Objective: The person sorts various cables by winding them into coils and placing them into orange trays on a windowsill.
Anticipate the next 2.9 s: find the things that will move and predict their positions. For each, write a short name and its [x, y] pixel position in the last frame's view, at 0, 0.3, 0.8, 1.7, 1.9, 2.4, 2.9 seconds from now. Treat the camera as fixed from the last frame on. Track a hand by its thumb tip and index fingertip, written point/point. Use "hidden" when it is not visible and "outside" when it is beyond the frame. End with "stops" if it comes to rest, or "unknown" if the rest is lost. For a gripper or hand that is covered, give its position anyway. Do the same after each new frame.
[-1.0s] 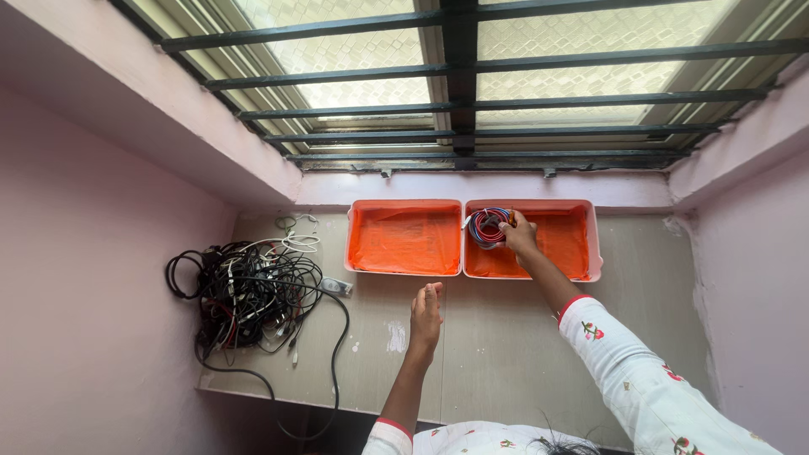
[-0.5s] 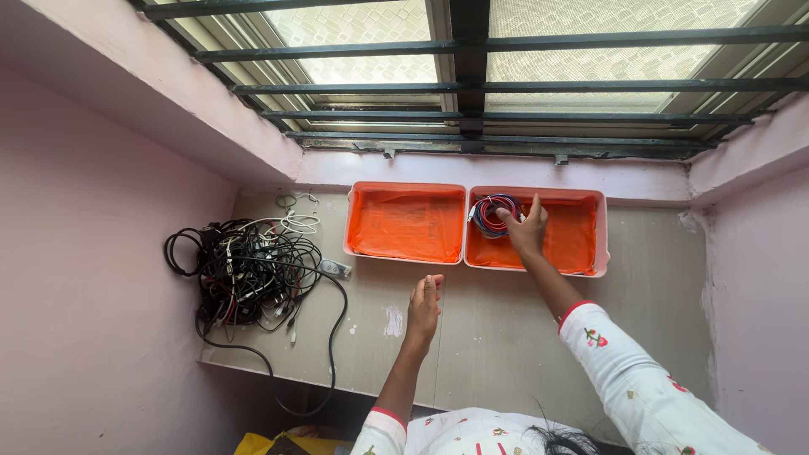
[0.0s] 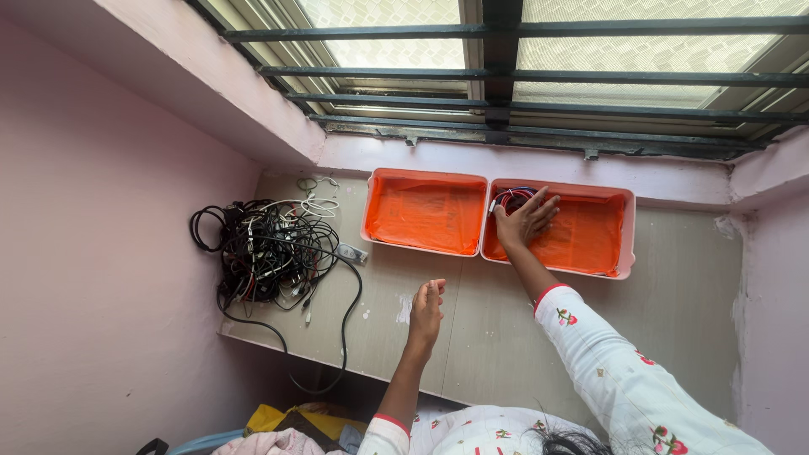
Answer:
coiled red and blue cable bundle: [512, 202] [507, 221] stops
long thick black cable: [344, 331] [344, 331] [344, 331] [315, 281] [301, 274] [375, 239] [386, 209]
left hand: [432, 281]/[444, 283] [418, 281]/[430, 280] [419, 286]/[420, 279] [319, 285]/[314, 280] [284, 289]/[285, 282] [229, 270]/[228, 266] [185, 235]/[183, 237]
right hand: [497, 206]/[551, 185] [536, 196]/[573, 192] [580, 252]/[588, 236] [326, 302]/[304, 280] [319, 271]/[316, 265] [458, 158]/[452, 168] [584, 201]/[569, 211]

